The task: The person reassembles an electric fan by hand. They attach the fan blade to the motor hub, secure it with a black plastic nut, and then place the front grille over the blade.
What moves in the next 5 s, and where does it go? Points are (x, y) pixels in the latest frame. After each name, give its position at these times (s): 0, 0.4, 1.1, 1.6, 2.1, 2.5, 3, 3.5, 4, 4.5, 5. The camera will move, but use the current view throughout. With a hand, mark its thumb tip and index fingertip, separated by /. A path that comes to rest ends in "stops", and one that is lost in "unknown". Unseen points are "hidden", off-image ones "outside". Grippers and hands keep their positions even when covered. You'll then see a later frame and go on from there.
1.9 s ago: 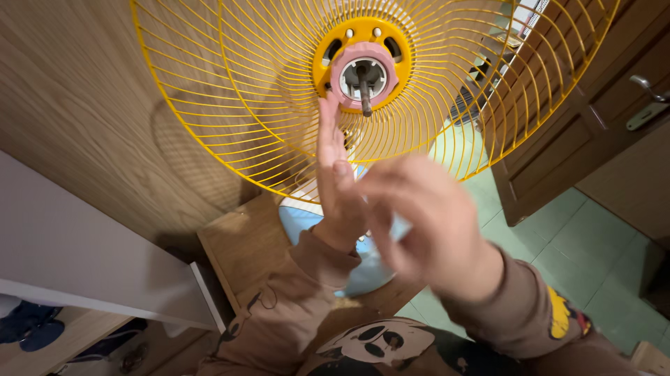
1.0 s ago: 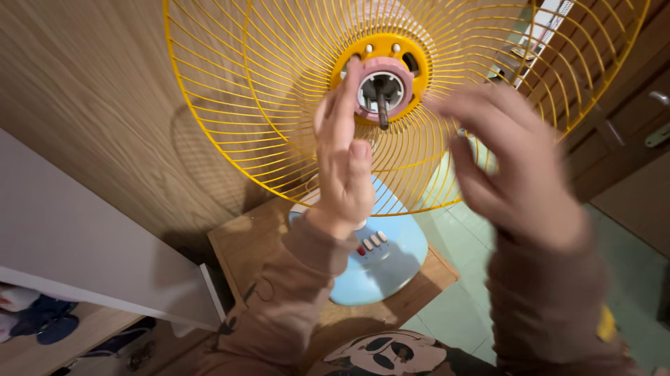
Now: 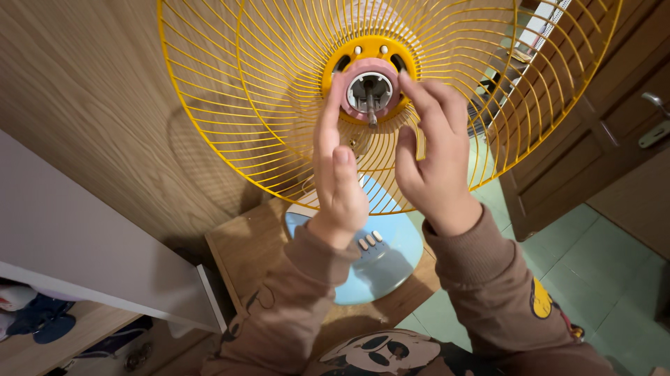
left hand: (340, 148)/(339, 80) (335, 146)/(330, 77) (364, 133)/(337, 83) (353, 113)/(368, 59) (368, 131)/(327, 73) (373, 157)/(333, 106) (357, 139)/(331, 83) (352, 165)/(327, 112) (329, 147)/(312, 87) (335, 162)/(324, 99) (330, 145)/(317, 81)
right hand: (411, 131)/(406, 81) (405, 133)/(400, 72) (382, 125)/(385, 54) (378, 117)/(402, 75) (398, 118)/(412, 86) (404, 122)/(399, 73) (390, 153)/(392, 111) (406, 125)/(399, 72) (409, 137)/(410, 92) (408, 125)/(400, 75) (398, 145)/(402, 95)

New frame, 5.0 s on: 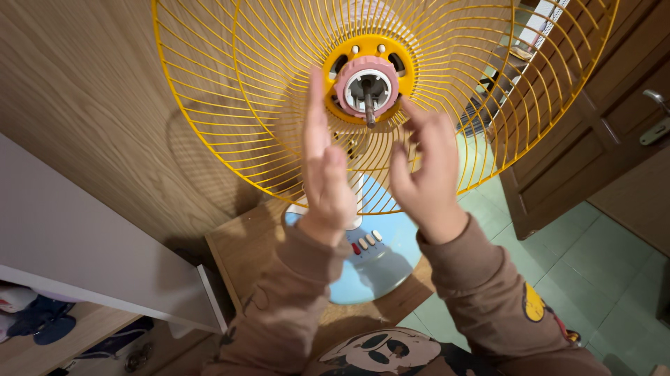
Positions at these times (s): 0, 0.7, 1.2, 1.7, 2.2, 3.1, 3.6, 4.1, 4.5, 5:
left hand: (331, 146)/(317, 82) (328, 158)/(328, 104) (368, 133)/(339, 77) (347, 124)/(356, 68) (339, 118)/(358, 65) (384, 117)/(330, 86) (365, 118)/(347, 67) (366, 137)/(362, 66) (355, 128)/(355, 64) (377, 122)/(328, 91)
right hand: (400, 146)/(403, 95) (399, 144)/(403, 82) (381, 121)/(403, 73) (383, 120)/(403, 92) (385, 118)/(401, 103) (383, 96)/(380, 76) (384, 115)/(376, 61) (377, 125)/(379, 63) (372, 124)/(373, 65) (365, 103)/(356, 87)

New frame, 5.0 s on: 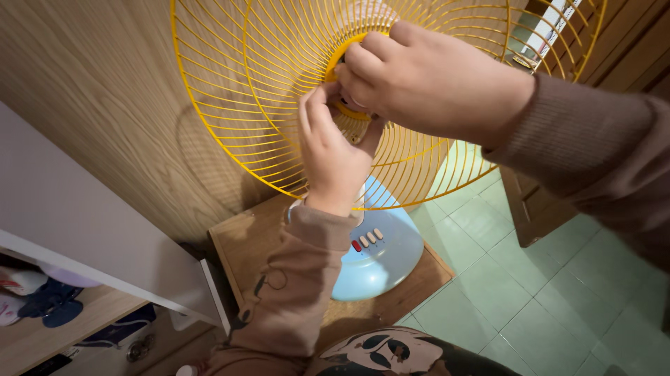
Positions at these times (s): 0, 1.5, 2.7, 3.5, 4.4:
left hand: (383, 116)/(337, 84) (347, 114)/(349, 57) (372, 172)/(354, 116) (439, 239)/(428, 184) outside
right hand: (373, 94)/(364, 78) (368, 119)/(380, 49) (370, 172)/(388, 116) (442, 241)/(472, 190) outside

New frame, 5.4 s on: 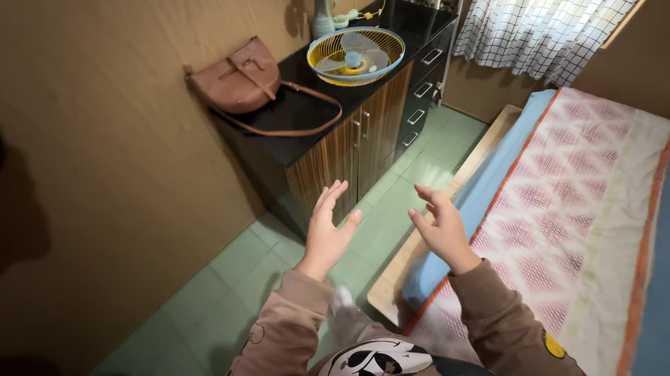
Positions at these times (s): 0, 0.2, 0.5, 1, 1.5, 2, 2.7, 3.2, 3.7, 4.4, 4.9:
translucent fan blade with blue hub: (354, 60) (354, 60) (354, 60) (354, 60) (347, 110) (347, 102) (401, 100) (527, 129) outside hidden hidden
left hand: (357, 214)/(345, 184) (358, 198)/(347, 172) (351, 183)/(341, 163) (345, 174)/(337, 166) (336, 176)/(332, 159) (336, 164)/(341, 153) (372, 178)/(336, 150) (407, 177)/(416, 159) (529, 245)/(547, 235) outside unknown
right hand: (409, 210)/(415, 184) (415, 195)/(418, 174) (400, 172)/(399, 157) (396, 159)/(399, 141) (395, 161)/(401, 136) (406, 149)/(413, 125) (453, 190)/(454, 161) (532, 245)/(559, 208) outside outside unknown

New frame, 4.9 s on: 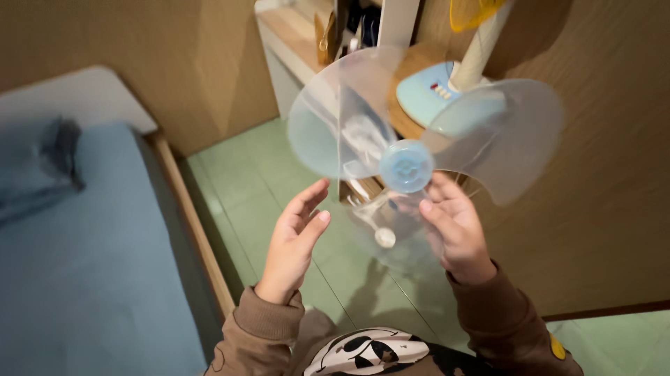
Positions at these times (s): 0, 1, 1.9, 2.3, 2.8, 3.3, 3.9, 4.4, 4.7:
translucent fan blade with blue hub: (406, 166) (390, 33) outside outside outside outside outside outside outside
left hand: (325, 216)/(322, 184) (381, 63)/(390, 33) outside outside outside outside outside outside outside
right hand: (422, 203)/(417, 169) (389, 81)/(399, 48) (472, 43)/(498, 9) (474, 26)/(501, 6) (430, 39)/(464, 3) (447, 45)/(471, 15) outside outside outside

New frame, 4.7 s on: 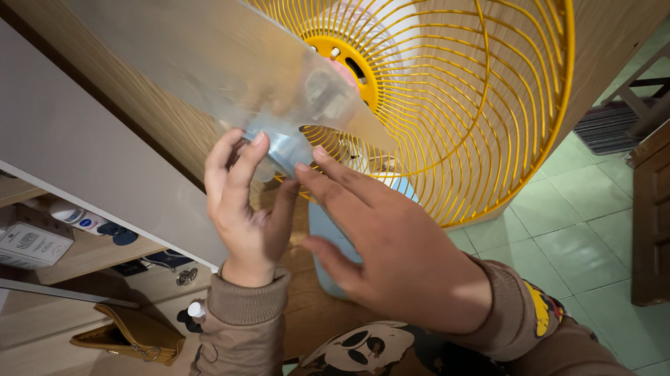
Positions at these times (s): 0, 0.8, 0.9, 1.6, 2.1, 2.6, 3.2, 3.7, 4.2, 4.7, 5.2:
translucent fan blade with blue hub: (281, 145) (281, 143) (284, 144) (281, 142) (267, 138) (291, 141) (291, 134) (290, 134) (292, 133) (293, 132) (283, 133)
left hand: (293, 178)/(263, 140) (294, 177)/(265, 142) (294, 178)/(266, 142) (298, 176)/(272, 138) (287, 167)/(228, 126) (291, 171)/(237, 124) (286, 165)/(236, 117) (287, 163)/(237, 116) (290, 162)/(242, 115) (293, 160)/(246, 115) (298, 165)/(237, 117)
right hand: (308, 246)/(304, 167) (327, 226)/(308, 164) (328, 223)/(310, 165) (350, 207)/(321, 156) (346, 197)/(318, 157) (356, 201)/(342, 160) (357, 192)/(345, 155) (355, 192)/(343, 154) (352, 187)/(343, 151) (352, 185)/(341, 150) (358, 166)/(355, 141)

